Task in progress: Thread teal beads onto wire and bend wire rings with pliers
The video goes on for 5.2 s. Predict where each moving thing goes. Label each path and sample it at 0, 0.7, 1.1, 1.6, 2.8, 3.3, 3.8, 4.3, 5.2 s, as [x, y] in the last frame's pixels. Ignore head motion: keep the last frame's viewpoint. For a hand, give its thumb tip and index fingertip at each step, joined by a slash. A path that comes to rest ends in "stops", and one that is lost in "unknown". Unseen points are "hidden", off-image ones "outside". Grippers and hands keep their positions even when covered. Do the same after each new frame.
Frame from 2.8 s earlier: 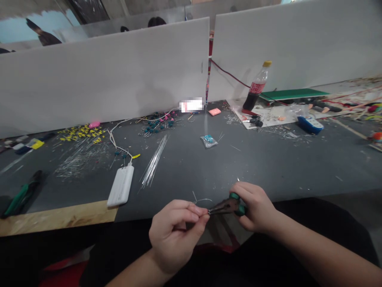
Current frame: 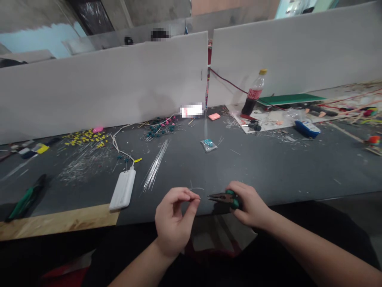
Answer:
green-handled needle-nose pliers: [229, 199] [244, 187] [240, 193] [237, 196] [235, 197] [226, 213] [228, 210] [228, 214] [230, 197]
thin silver wire ring: [198, 194] [207, 210] [199, 207] [202, 214] [202, 213] [203, 220] [203, 213] [202, 214] [202, 195]
left hand: [195, 200]/[192, 200] [206, 217]/[209, 201] [203, 203]/[203, 199] [209, 204]/[207, 203] [208, 202]/[208, 203] [201, 210]/[206, 212] [194, 213]/[201, 211] [194, 218]/[206, 216] [202, 196]/[204, 190]
right hand: [236, 207]/[231, 201] [249, 187]/[245, 180] [249, 191]/[244, 187] [247, 193]/[243, 190] [246, 196]/[243, 194] [231, 221]/[231, 216] [243, 222]/[238, 217] [244, 225]/[239, 220] [243, 198]/[239, 195]

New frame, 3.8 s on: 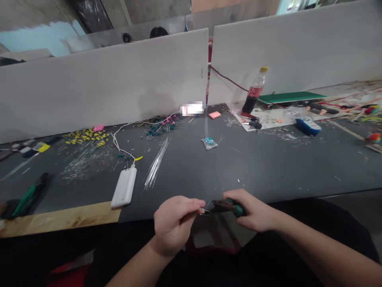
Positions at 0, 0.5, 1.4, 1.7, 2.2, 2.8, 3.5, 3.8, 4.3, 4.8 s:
green-handled needle-nose pliers: [229, 206] [229, 210] [231, 194] [232, 194] [234, 195] [239, 200] [235, 187] [233, 191] [232, 192] [232, 195]
thin silver wire ring: [204, 210] [203, 211] [203, 192] [202, 191] [200, 192] [210, 196] [200, 188] [204, 191] [207, 193] [204, 191]
left hand: [195, 209]/[203, 207] [195, 214]/[207, 212] [203, 193]/[205, 187] [200, 192]/[203, 186] [201, 195]/[206, 187] [207, 212]/[221, 207] [199, 187]/[200, 181] [203, 192]/[204, 185] [204, 195]/[207, 186] [204, 196]/[206, 188]
right hand: [243, 218]/[239, 213] [244, 221]/[239, 216] [244, 195]/[240, 192] [244, 193]/[241, 190] [246, 198]/[244, 195] [255, 208]/[252, 208] [246, 191]/[242, 187] [244, 191]/[242, 189] [245, 192]/[242, 190] [243, 198]/[242, 195]

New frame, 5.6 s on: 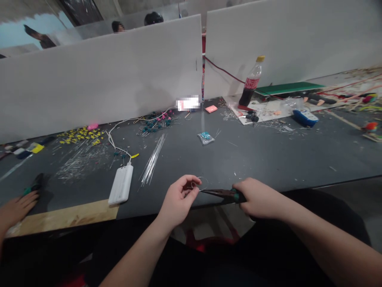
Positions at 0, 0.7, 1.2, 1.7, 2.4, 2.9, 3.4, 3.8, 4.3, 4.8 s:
green-handled needle-nose pliers: [230, 195] [234, 198] [230, 189] [230, 194] [230, 195] [230, 196] [225, 196] [228, 191] [227, 199] [227, 203]
thin silver wire ring: [196, 183] [205, 190] [200, 185] [206, 198] [209, 200] [208, 199] [198, 187] [201, 188] [201, 194] [206, 200]
left hand: [198, 188]/[201, 184] [199, 195]/[212, 192] [198, 191]/[199, 180] [203, 204]/[208, 192] [207, 206]/[211, 195] [208, 206]/[210, 193] [200, 197]/[192, 187] [200, 197]/[196, 184] [198, 201]/[200, 189] [203, 207]/[205, 195]
right hand: [248, 203]/[246, 203] [254, 211]/[249, 209] [246, 197]/[239, 194] [242, 194]/[233, 188] [241, 196]/[234, 190] [241, 197]/[236, 193] [236, 206]/[232, 200] [236, 201]/[231, 195] [239, 207]/[234, 203] [240, 212]/[237, 207]

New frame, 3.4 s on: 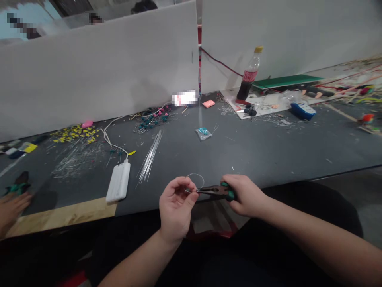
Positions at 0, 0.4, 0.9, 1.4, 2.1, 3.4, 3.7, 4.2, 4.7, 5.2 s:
green-handled needle-nose pliers: [222, 191] [225, 186] [224, 193] [224, 197] [224, 196] [221, 201] [221, 193] [221, 195] [222, 198] [222, 194]
thin silver wire ring: [195, 183] [197, 183] [199, 189] [203, 195] [198, 187] [200, 201] [200, 200] [199, 199] [198, 200] [195, 186]
left hand: [197, 192]/[189, 183] [197, 192]/[193, 180] [195, 196]/[197, 184] [200, 202]/[202, 189] [194, 197]/[198, 188] [199, 211]/[191, 182] [201, 197]/[202, 196] [194, 193]/[201, 193] [193, 192]/[198, 204] [200, 195]/[196, 176]
right hand: [233, 199]/[229, 194] [233, 195]/[228, 190] [236, 200]/[231, 197] [238, 206]/[234, 201] [238, 209]/[233, 204] [232, 216]/[227, 211] [232, 202]/[229, 200] [232, 207]/[228, 204] [236, 211]/[230, 211] [236, 212]/[231, 208]

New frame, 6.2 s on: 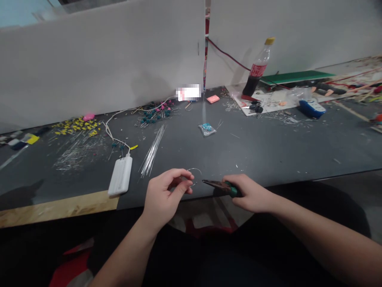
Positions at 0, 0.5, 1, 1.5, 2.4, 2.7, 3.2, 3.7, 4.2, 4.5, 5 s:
green-handled needle-nose pliers: [227, 187] [232, 184] [230, 195] [230, 185] [232, 188] [232, 191] [231, 190] [231, 190] [229, 188] [229, 185] [232, 197]
thin silver wire ring: [193, 177] [198, 181] [214, 197] [199, 183] [202, 186] [199, 189] [199, 194] [200, 194] [200, 184] [197, 178] [215, 205]
left hand: [189, 179]/[191, 178] [196, 187]/[193, 185] [213, 210]/[208, 197] [204, 193]/[196, 190] [205, 199]/[196, 196] [202, 200]/[198, 201] [198, 200]/[200, 206] [199, 203]/[203, 208] [197, 197]/[205, 198] [194, 189]/[193, 182] [211, 213]/[211, 202]
right hand: [237, 199]/[234, 194] [240, 192]/[232, 185] [239, 199]/[232, 194] [240, 192]/[232, 184] [240, 194]/[236, 187] [239, 196]/[239, 191] [242, 197]/[241, 193] [239, 194]/[238, 191] [238, 195]/[238, 194] [241, 194]/[235, 189] [239, 195]/[234, 194]

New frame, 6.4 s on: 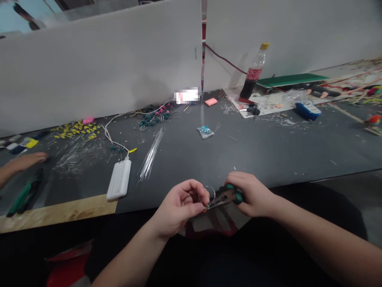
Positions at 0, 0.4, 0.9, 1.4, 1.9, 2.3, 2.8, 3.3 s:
thin silver wire ring: [207, 196] [198, 184] [191, 182] [204, 197] [206, 200] [202, 190] [196, 186] [195, 194]
left hand: [206, 207]/[203, 197] [194, 195]/[194, 193] [188, 191]/[187, 187] [200, 205]/[203, 197] [201, 207]/[204, 198] [198, 199]/[197, 190] [189, 199]/[197, 191] [194, 200]/[188, 195]
right hand: [237, 199]/[234, 195] [234, 201]/[233, 199] [236, 203]/[232, 199] [238, 193]/[230, 186] [238, 192]/[231, 187] [238, 192]/[234, 187] [238, 195]/[236, 193] [238, 197]/[232, 191]

